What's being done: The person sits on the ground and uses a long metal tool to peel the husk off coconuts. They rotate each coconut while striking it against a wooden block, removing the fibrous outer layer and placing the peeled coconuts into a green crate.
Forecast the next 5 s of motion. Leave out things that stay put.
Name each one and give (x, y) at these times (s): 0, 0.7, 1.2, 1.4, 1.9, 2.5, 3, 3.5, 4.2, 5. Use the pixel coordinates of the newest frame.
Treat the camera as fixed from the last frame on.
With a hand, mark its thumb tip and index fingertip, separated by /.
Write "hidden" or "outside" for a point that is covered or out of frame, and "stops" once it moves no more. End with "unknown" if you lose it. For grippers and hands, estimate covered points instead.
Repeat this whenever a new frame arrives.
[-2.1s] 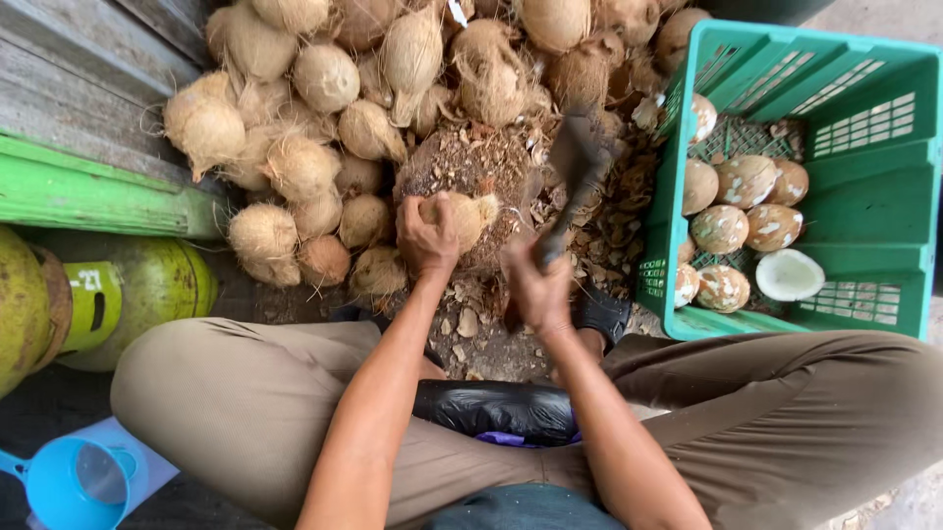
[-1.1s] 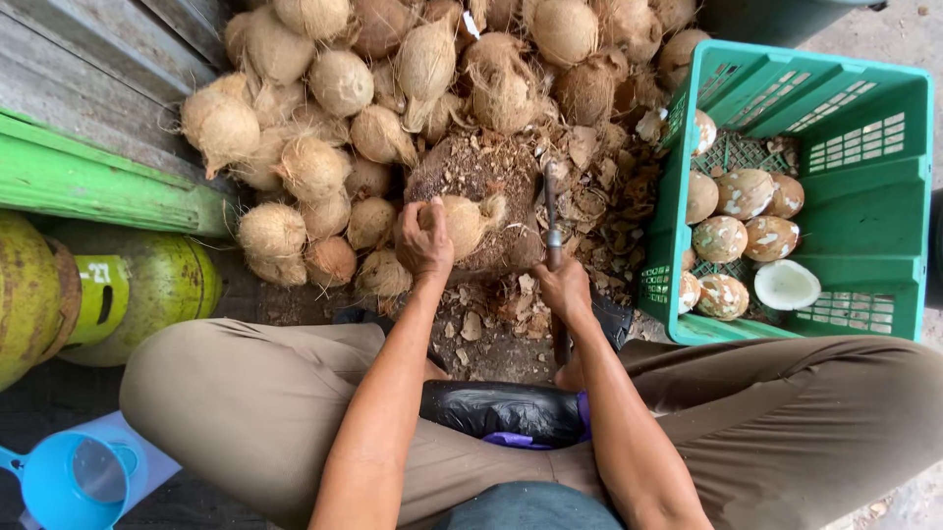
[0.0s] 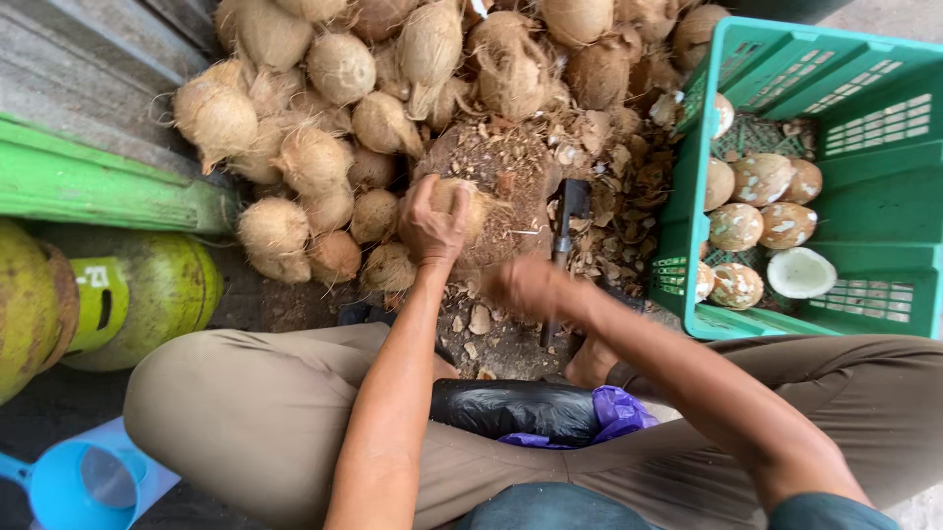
brown coconut: (455, 211) (457, 212) (453, 227) (449, 227) (450, 235) (464, 235) (460, 225) (463, 238) (462, 225) (462, 216)
long-handled metal cleaver: (561, 247) (561, 247) (561, 260) (558, 257) (589, 227) (524, 274) (527, 265) (544, 259) (561, 242) (514, 257)
left hand: (459, 188)/(433, 179) (474, 237)/(434, 183) (480, 225)/(411, 182) (452, 204)/(398, 208) (460, 215)/(443, 182) (442, 187)/(423, 202) (443, 189)/(448, 206) (443, 189)/(448, 210) (446, 199)/(444, 219) (444, 197)/(445, 218)
right hand: (492, 289)/(509, 291) (864, 50)/(795, 15) (542, 288)/(587, 253) (545, 290)/(581, 257) (568, 245)/(575, 232) (517, 290)/(530, 288) (511, 282)/(523, 303) (522, 279)/(535, 304) (529, 274)/(537, 293) (504, 278)/(513, 295)

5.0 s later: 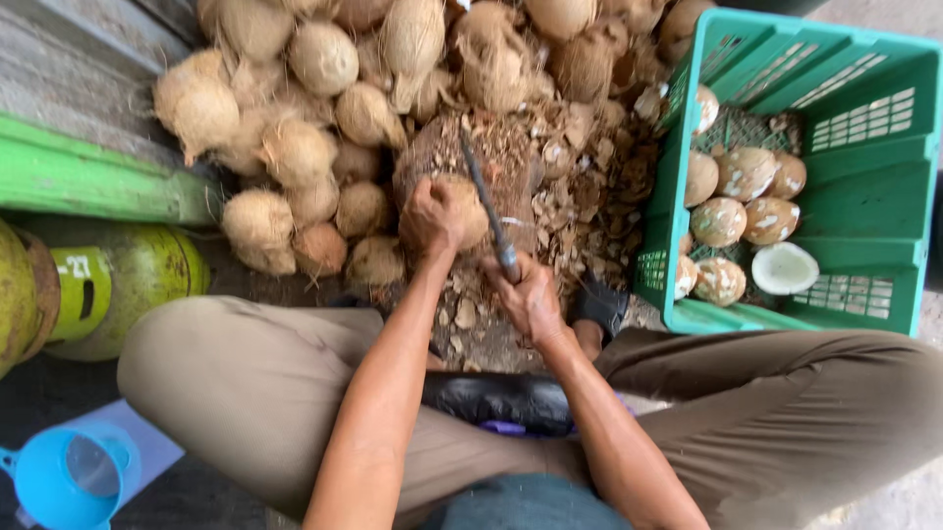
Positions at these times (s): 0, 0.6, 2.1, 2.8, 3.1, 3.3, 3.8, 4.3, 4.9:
brown coconut: (454, 212) (450, 236) (455, 234) (449, 225) (455, 228) (454, 231) (456, 217) (462, 230) (451, 232)
long-handled metal cleaver: (504, 253) (522, 252) (523, 259) (520, 256) (534, 255) (508, 265) (508, 254) (513, 256) (529, 249)

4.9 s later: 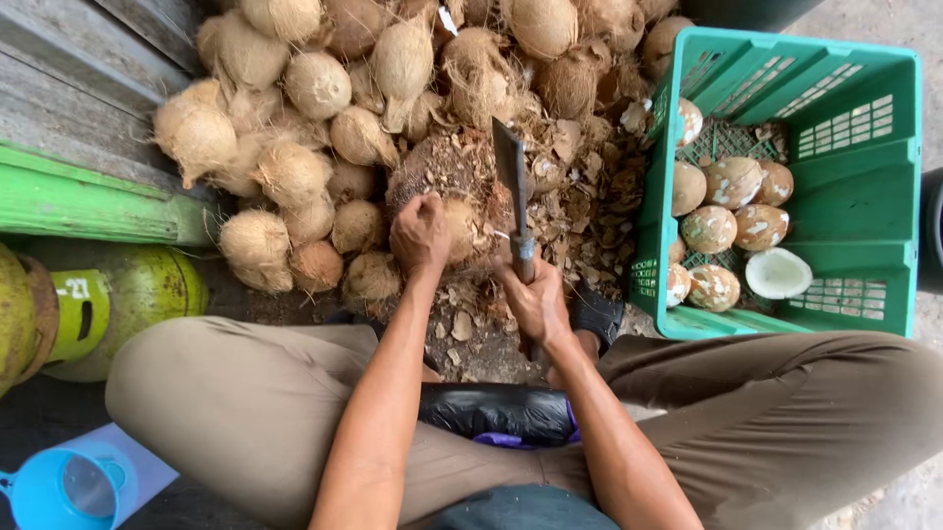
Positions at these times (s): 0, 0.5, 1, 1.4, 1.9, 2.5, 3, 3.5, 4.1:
long-handled metal cleaver: (523, 243) (494, 265) (506, 255) (509, 258) (527, 235) (508, 249) (498, 264) (518, 263) (497, 263)
left hand: (426, 190)/(433, 208) (428, 198)/(435, 212) (412, 199)/(421, 218) (420, 192)/(426, 210) (431, 192)/(421, 215) (423, 208)/(419, 222) (425, 190)/(430, 207) (424, 192)/(423, 209) (424, 182)/(427, 201)
right hand: (498, 258)/(508, 277) (484, 275)/(491, 295) (492, 274)/(507, 293) (487, 279)/(503, 297) (494, 265)/(506, 291) (493, 276)/(497, 284) (483, 285)/(497, 304) (493, 278)/(502, 301) (486, 269)/(489, 286)

